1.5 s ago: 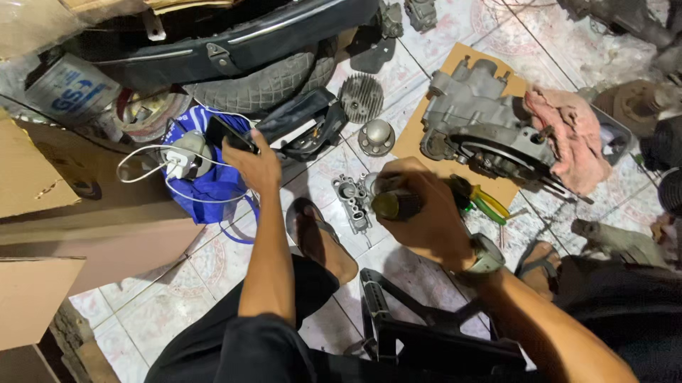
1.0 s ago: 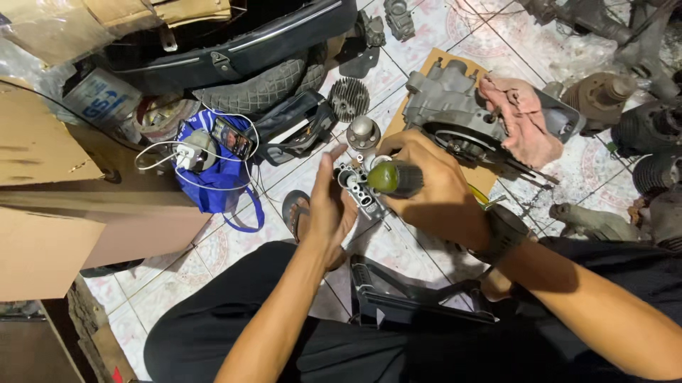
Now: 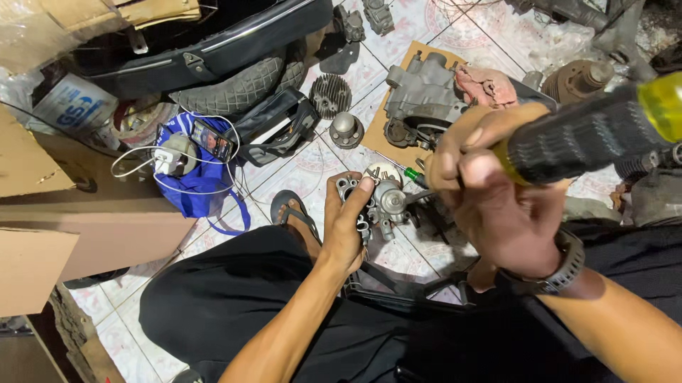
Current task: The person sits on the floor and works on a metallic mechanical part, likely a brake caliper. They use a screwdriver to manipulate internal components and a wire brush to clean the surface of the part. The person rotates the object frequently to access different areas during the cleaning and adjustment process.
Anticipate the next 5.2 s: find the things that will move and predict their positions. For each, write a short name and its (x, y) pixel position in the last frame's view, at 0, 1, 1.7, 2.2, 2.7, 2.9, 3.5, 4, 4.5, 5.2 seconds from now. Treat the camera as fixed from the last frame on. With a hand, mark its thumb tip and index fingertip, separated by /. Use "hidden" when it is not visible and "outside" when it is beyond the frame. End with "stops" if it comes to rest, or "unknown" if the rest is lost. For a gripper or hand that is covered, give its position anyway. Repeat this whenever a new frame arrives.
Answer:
grey metal carburetor-like part: (375, 204) (350, 193) (358, 189) (356, 199) (357, 200) (363, 196) (375, 200) (379, 200) (369, 192) (358, 181)
large yellow and black screwdriver: (554, 147) (390, 261) (379, 306) (424, 212) (456, 224) (469, 233) (492, 246) (513, 239) (484, 250) (441, 226)
left hand: (368, 181)/(359, 180) (345, 176)/(333, 165) (328, 196)/(328, 183) (346, 176)/(343, 174) (351, 182)/(334, 171) (355, 181)/(347, 178) (357, 185)/(354, 184) (359, 184)/(354, 180) (351, 180)/(321, 176) (341, 167)/(339, 166)
right hand: (481, 170)/(482, 152) (355, 252)/(359, 231) (356, 274)/(349, 258) (395, 240)/(387, 182) (416, 229)/(434, 221) (431, 250)/(443, 229) (437, 233)/(458, 245) (465, 205)/(469, 221) (434, 249)/(435, 244) (419, 255)/(438, 246)

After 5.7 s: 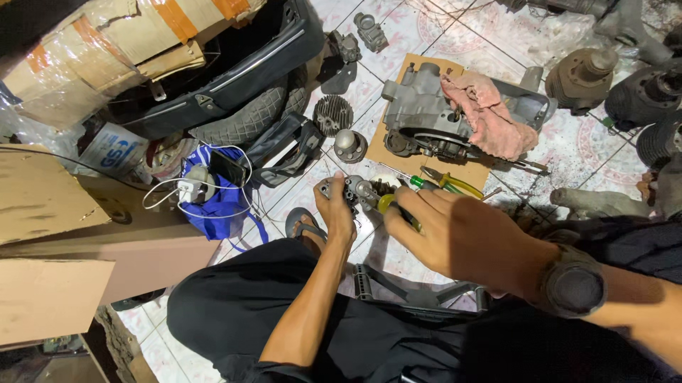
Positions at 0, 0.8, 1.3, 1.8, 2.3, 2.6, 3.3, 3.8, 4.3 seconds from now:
grey metal carburetor-like part: (352, 194) (336, 184) (333, 185) (338, 186) (342, 192) (354, 199) (363, 208) (381, 205) (299, 189)
large yellow and black screwdriver: (392, 207) (409, 198) (414, 201) (425, 205) (473, 139) (449, 169) (430, 194) (429, 196) (446, 159)
left hand: (338, 174)/(335, 181) (329, 173)/(319, 175) (329, 177)/(318, 176) (334, 178)/(323, 176) (307, 172)/(334, 174) (315, 182)/(341, 177) (313, 192)/(347, 180) (344, 188)/(359, 176) (258, 181)/(285, 169)
right hand: (406, 222)/(395, 214) (429, 209)/(415, 186) (429, 204)/(425, 199) (434, 216)/(438, 197) (475, 156)/(471, 136) (434, 192)/(440, 178) (406, 222)/(401, 187) (389, 237)/(407, 209) (427, 168)/(432, 170)

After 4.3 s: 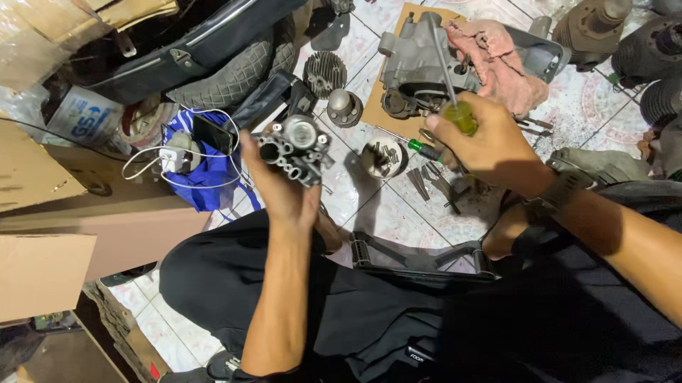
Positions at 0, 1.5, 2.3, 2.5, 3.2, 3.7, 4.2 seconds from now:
grey metal carburetor-like part: (293, 149) (314, 156) (306, 157) (304, 158) (301, 159) (293, 156) (283, 152)
large yellow and black screwdriver: (457, 111) (433, 152) (439, 146) (441, 146) (443, 147) (444, 146) (447, 143)
left hand: (246, 140)/(276, 126) (284, 138)/(290, 140) (275, 142)/(281, 140) (271, 142)/(278, 140) (275, 142)/(288, 136) (267, 143)/(281, 134) (245, 140)/(270, 125)
right hand: (436, 122)/(440, 125) (426, 157)/(429, 139) (436, 152)/(439, 136) (441, 151)/(445, 138) (436, 155)/(443, 137) (443, 149)/(448, 136) (449, 146)/(453, 132)

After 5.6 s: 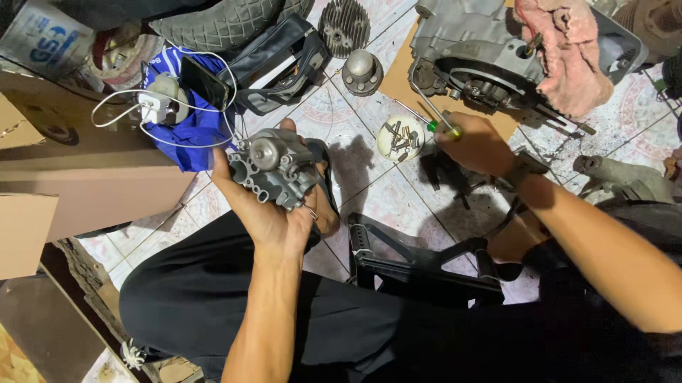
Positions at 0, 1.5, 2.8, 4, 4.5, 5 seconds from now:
grey metal carburetor-like part: (273, 168) (364, 171) (377, 185) (265, 162) (289, 162) (313, 182)
large yellow and black screwdriver: (449, 129) (540, 150) (539, 239) (425, 122) (455, 116) (512, 133)
small brass screw-like part: hidden (490, 159) (455, 225) hidden hidden hidden
left hand: (216, 151)/(278, 128) (309, 150)/(344, 147) (324, 158)/(378, 143) (216, 154)/(258, 128) (242, 149)/(288, 127) (257, 171)/(313, 145)
right hand: (442, 134)/(440, 140) (506, 149)/(510, 142) (483, 247)/(493, 232) (419, 125)/(420, 127) (440, 115)/(440, 118) (500, 133)/(500, 139)

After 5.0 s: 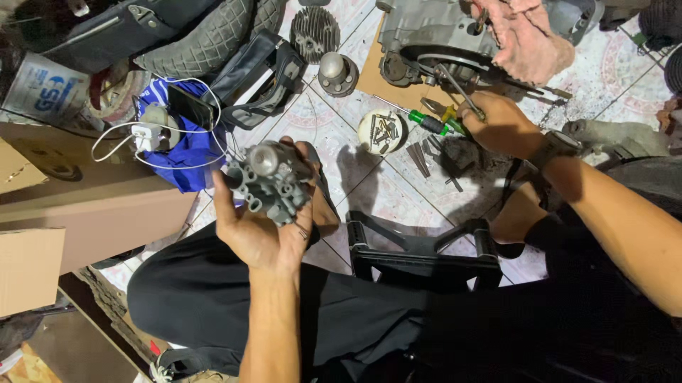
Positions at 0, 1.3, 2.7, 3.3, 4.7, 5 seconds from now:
grey metal carburetor-like part: (271, 181) (294, 175) (307, 170) (309, 176) (334, 172) (333, 168)
large yellow and black screwdriver: (476, 110) (445, 121) (441, 133) stops
slim dark-handled wire brush: (448, 167) (448, 167) (445, 155) (438, 160) (403, 174) (402, 170)
left hand: (214, 176)/(267, 146) (249, 159)/(290, 149) (262, 150)/(298, 143) (262, 154)/(296, 147) (278, 162)/(308, 155) (275, 162)/(319, 141)
right hand: (464, 111)/(468, 117) (446, 141)/(447, 126) (442, 166)/(444, 170) (445, 173)/(450, 164) (428, 198)/(430, 202) (438, 198)/(433, 187)

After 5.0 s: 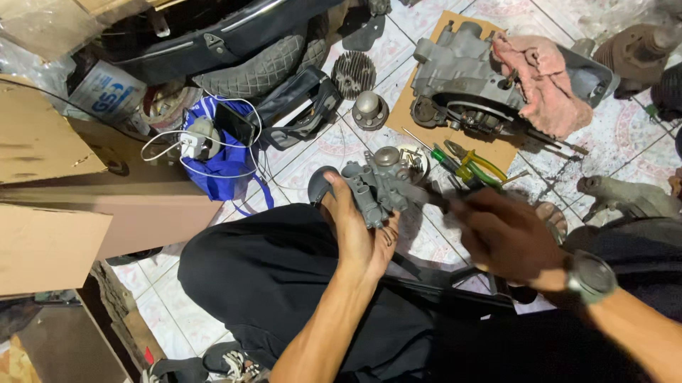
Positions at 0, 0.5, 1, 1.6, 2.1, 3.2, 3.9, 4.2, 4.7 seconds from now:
grey metal carburetor-like part: (376, 188) (381, 193) (377, 185) (378, 189) (375, 193) (388, 189) (374, 185) (381, 187) (389, 201)
slim dark-handled wire brush: (435, 199) (447, 205) (422, 222) (430, 233) (424, 225) (430, 221) (440, 232) (436, 228) (440, 251)
left hand: (327, 177)/(366, 164) (332, 181)/(351, 177) (324, 183)/(340, 178) (336, 180)/(357, 176) (336, 178)/(360, 175) (347, 176)/(368, 172) (337, 174)/(361, 167) (345, 176)/(383, 160) (354, 177)/(379, 174)
right hand: (466, 227)/(463, 216) (473, 225)/(479, 232) (443, 256)/(444, 248) (452, 284)/(439, 251) (444, 262)/(428, 235) (443, 256)/(441, 235) (462, 276)/(462, 258) (448, 256)/(444, 240) (470, 291)/(451, 269)

